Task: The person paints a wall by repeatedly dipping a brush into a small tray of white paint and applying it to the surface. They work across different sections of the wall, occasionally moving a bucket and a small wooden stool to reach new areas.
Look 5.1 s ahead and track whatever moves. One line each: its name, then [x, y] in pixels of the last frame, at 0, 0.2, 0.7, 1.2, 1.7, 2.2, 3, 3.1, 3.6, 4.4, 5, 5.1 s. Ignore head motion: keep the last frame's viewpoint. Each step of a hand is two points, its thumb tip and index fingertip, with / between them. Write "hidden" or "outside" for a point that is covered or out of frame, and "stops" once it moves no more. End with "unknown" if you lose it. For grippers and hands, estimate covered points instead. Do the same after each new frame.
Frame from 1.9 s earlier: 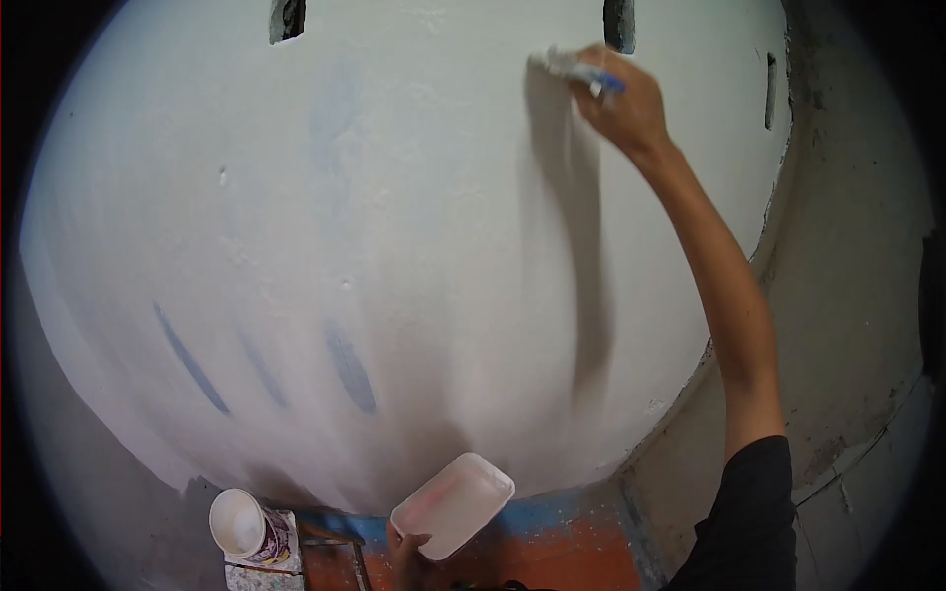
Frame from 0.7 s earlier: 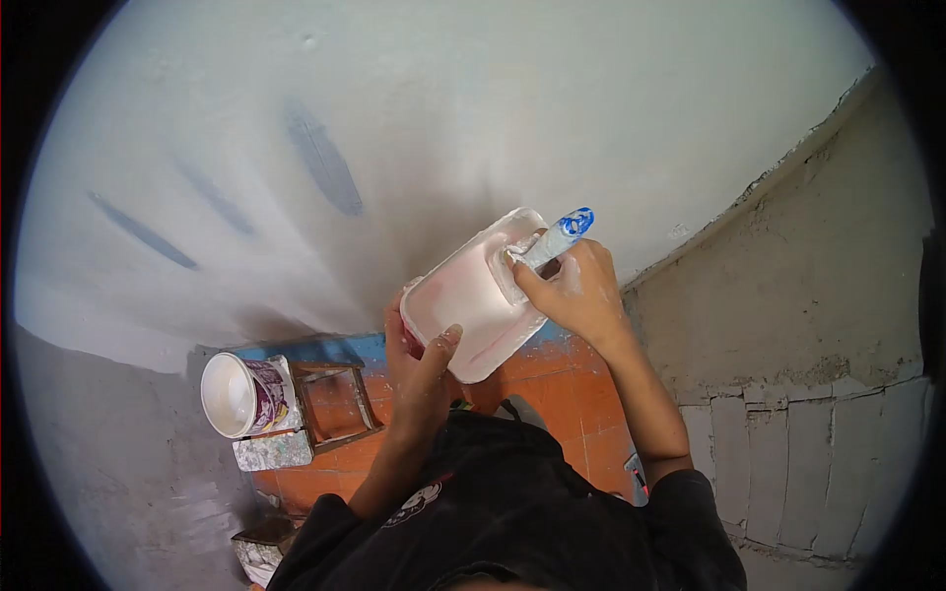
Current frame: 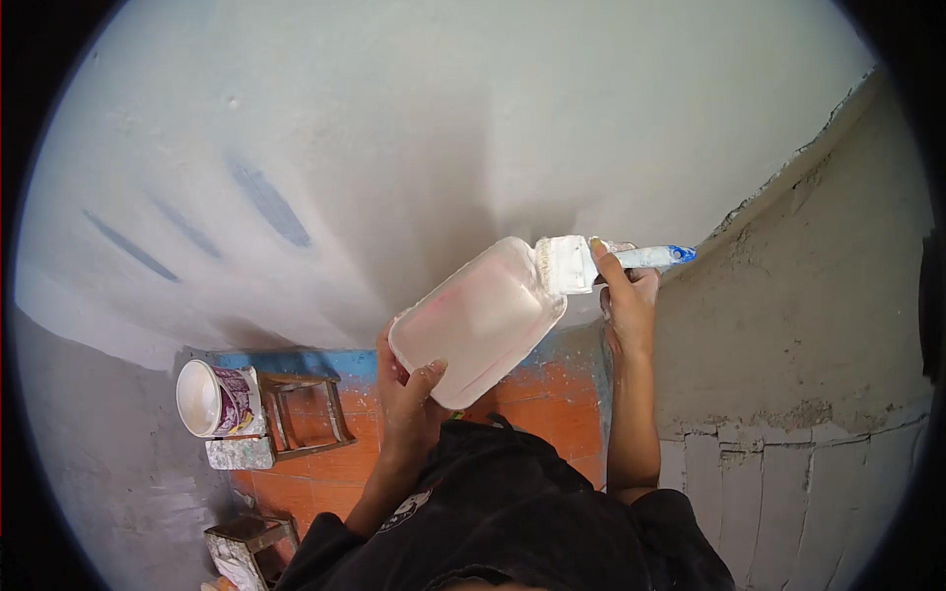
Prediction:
white paintbrush with blue-tipped handle: [606, 262] [623, 253] [623, 245] outside outside [519, 153] outside hidden outside hidden hidden hidden
small rectangular plastic paint tray: [477, 322] [503, 328] [519, 326] [490, 312] [444, 325] [417, 331] [434, 318] [440, 317] [446, 317] [442, 323] [429, 327] [431, 327]
left hand: [439, 366]/[419, 315] [471, 368]/[437, 320] [490, 371]/[455, 329] [452, 361]/[426, 315] [405, 368]/[387, 328] [383, 375]/[366, 339] [394, 360]/[382, 320] [400, 361]/[388, 317] [409, 350]/[395, 316] [401, 360]/[388, 322] [391, 364]/[380, 330] [393, 363]/[380, 328]
right hand: [598, 246]/[594, 256] [614, 236]/[614, 245] [609, 238]/[615, 240] unknown

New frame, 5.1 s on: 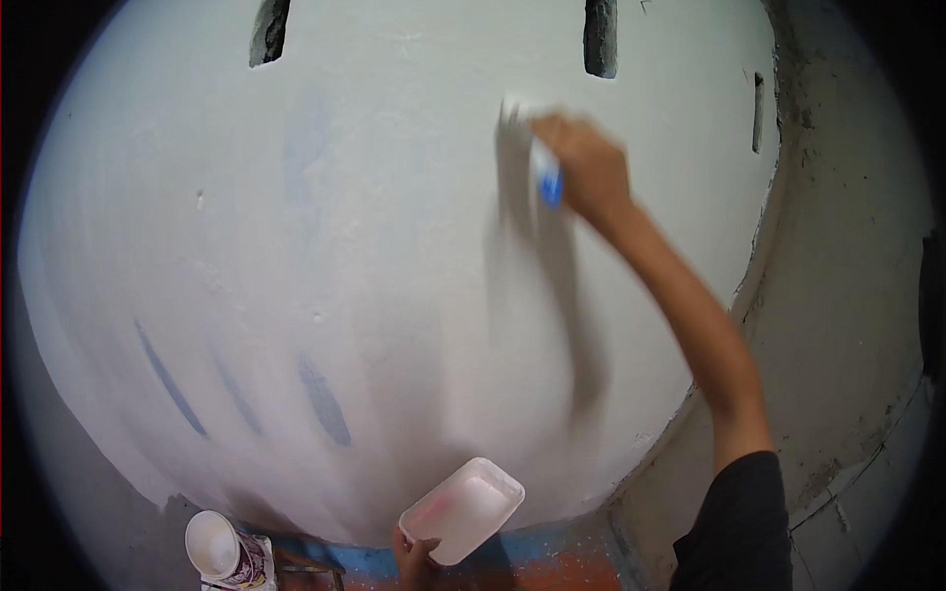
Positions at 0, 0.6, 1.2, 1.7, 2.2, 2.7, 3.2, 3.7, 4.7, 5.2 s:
white paintbrush with blue-tipped handle: [534, 146] [575, 200] [588, 222] [614, 206] [570, 321] [547, 350] [587, 259] [640, 82] [553, 409] [577, 445]
small rectangular plastic paint tray: [463, 511] [458, 512] [452, 514] [454, 514] [454, 514] [452, 511] [455, 510] [464, 508] [470, 499] [517, 486]
left hand: [432, 538]/[418, 513] [433, 543]/[415, 516] [428, 546]/[408, 520] [428, 547]/[411, 517] [426, 540]/[408, 515] [424, 539]/[405, 513] [427, 533]/[409, 509] [435, 531]/[417, 509] [443, 529]/[425, 501] [499, 512]/[468, 487]
right hand: [547, 142]/[532, 126] [581, 205]/[569, 183] [590, 227]/[583, 210] [606, 214]/[597, 192] [572, 320]/[559, 302] [555, 345]/[540, 334] [593, 253]/[579, 233] [628, 97]/[623, 79] [558, 403]/[548, 388] [557, 454]/[557, 447]

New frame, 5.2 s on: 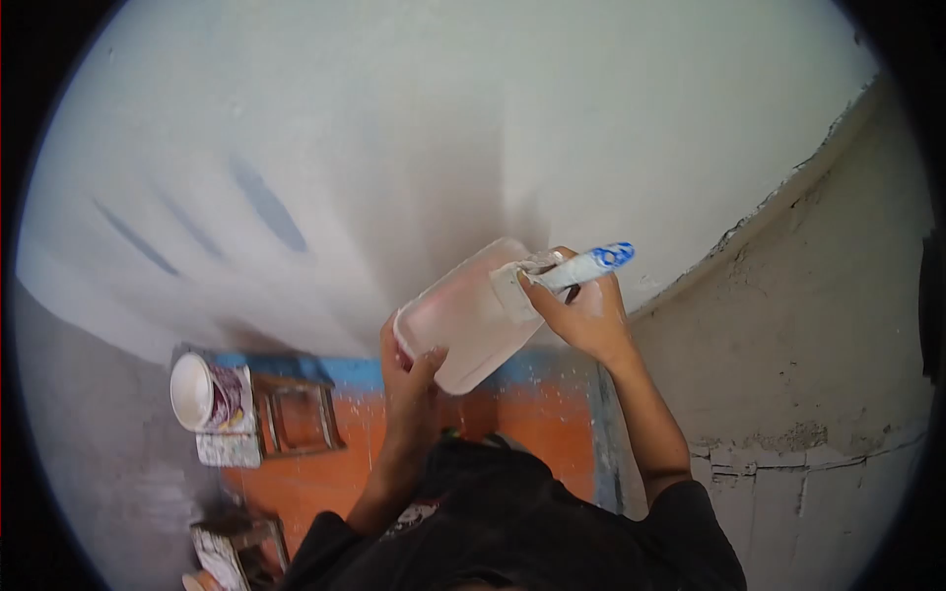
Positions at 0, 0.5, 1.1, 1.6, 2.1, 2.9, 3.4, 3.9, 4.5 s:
white paintbrush with blue-tipped handle: [559, 275] [592, 298] [669, 292] [698, 181] [605, 134] [611, 125] [623, 51] hidden hidden
small rectangular plastic paint tray: [471, 315] [543, 337] [571, 345] [529, 325] [483, 309] [453, 330] [464, 334] [464, 328] [475, 331]
left hand: [440, 350]/[412, 307] [521, 369]/[486, 325] [543, 386]/[509, 341] [495, 367]/[470, 330] [446, 351]/[427, 316] [415, 359]/[397, 330] [424, 372]/[413, 327] [427, 358]/[409, 326] [437, 362]/[417, 328]
right hand: [527, 281]/[531, 272] [576, 304]/[581, 299] [661, 281]/[659, 287] [678, 170]/[682, 159] [612, 130]/[602, 105] [616, 129]/[600, 100] [633, 50]/[617, 19] unknown

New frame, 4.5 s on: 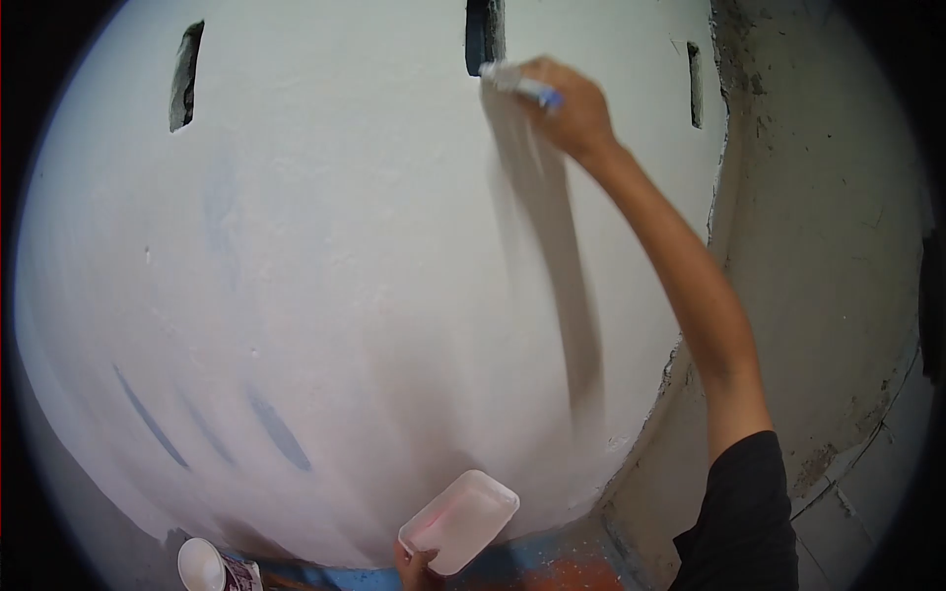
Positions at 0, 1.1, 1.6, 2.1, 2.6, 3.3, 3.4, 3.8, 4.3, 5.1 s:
white paintbrush with blue-tipped handle: [519, 84] [462, 234] [439, 277] [430, 85] [420, 82] [374, 215] [371, 165] [403, 437] [478, 480] [603, 460]
small rectangular plastic paint tray: [460, 522] [448, 535] [442, 537] [445, 540] [431, 541] [415, 544] [416, 544] [403, 530] [417, 520] [527, 514]
left hand: [432, 547]/[412, 526] [423, 563]/[409, 542] [416, 563]/[402, 543] [418, 568]/[401, 548] [405, 576]/[388, 547] [396, 577]/[378, 555] [396, 578]/[377, 552] [385, 562]/[367, 542] [399, 548]/[378, 523] [511, 544]/[480, 519]
right hand: [531, 103]/[509, 81] [477, 242]/[454, 224] [454, 278]/[433, 265] [435, 94]/[430, 84] [417, 103]/[416, 85] [386, 230]/[365, 204] [381, 186]/[365, 167] [414, 436]/[399, 420] [456, 488]/[458, 477] [589, 456]/[590, 455]

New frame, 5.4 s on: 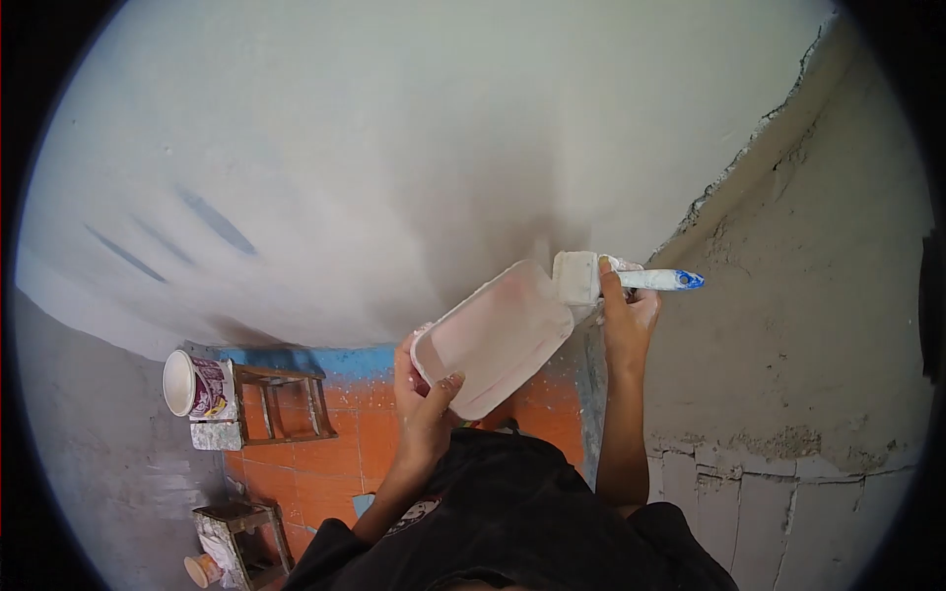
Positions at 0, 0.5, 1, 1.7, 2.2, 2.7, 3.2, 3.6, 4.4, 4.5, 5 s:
white paintbrush with blue-tipped handle: [618, 279] [649, 228] hidden hidden hidden [515, 59] [468, 120] hidden hidden hidden hidden
small rectangular plastic paint tray: [492, 338] [524, 342] [503, 312] [462, 311] [440, 312] [424, 315] [415, 320] [421, 320] [434, 313] stops
left hand: [456, 376]/[428, 328] [491, 377]/[463, 343] [465, 354]/[443, 316] [422, 351]/[406, 316] [403, 346]/[388, 313] [386, 353]/[372, 318] [382, 360]/[369, 327] [386, 355]/[372, 326] [395, 342]/[381, 316] [397, 343]/[382, 319] [392, 356]/[379, 319]
right hand: [606, 263]/[606, 264] [639, 213]/[642, 210] unknown

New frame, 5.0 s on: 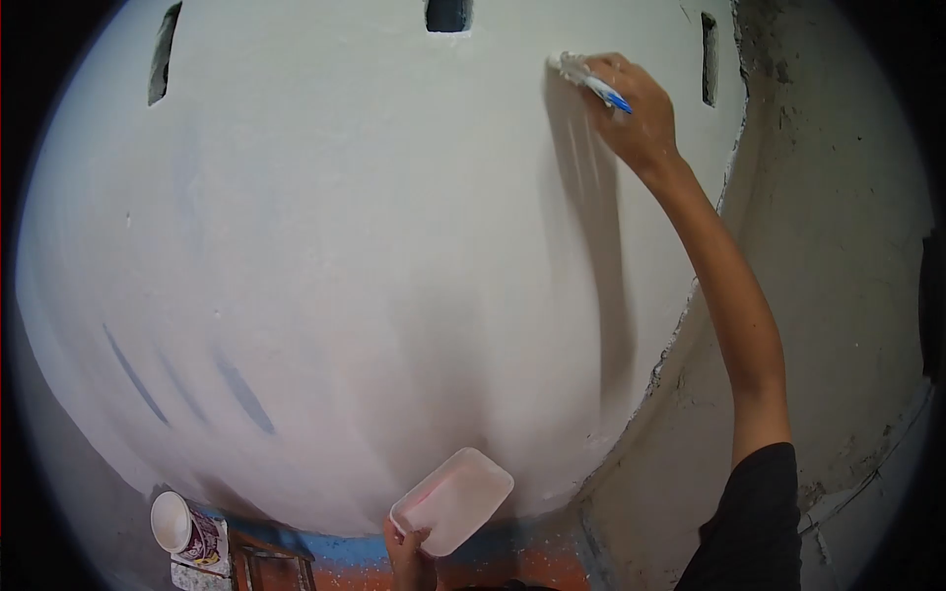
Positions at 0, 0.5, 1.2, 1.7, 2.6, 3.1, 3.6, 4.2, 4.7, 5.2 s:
white paintbrush with blue-tipped handle: [588, 80] [537, 339] [505, 318] [466, 404] [426, 276] [414, 313] [397, 417] [381, 444] [405, 484] [538, 471]
small rectangular plastic paint tray: [452, 501] [455, 500] [439, 498] [414, 508] [389, 519] [384, 543] [326, 528] [308, 506] [358, 508] [461, 505]
left hand: [423, 531]/[406, 504] [427, 530]/[411, 505] [414, 527]/[396, 506] [393, 539]/[374, 518] [370, 553]/[351, 534] [366, 577]/[344, 557] [303, 553]/[291, 532] [280, 526]/[277, 504] [333, 526]/[324, 497] [435, 526]/[416, 494]
right hand: [589, 85]/[576, 66] [535, 339]/[523, 321] [508, 320]/[491, 299] [477, 405]/[458, 387] [433, 273]/[416, 245] [421, 304]/[405, 281] [404, 412]/[388, 397] [384, 445]/[377, 432] [386, 491]/[395, 482] [517, 471]/[521, 467]

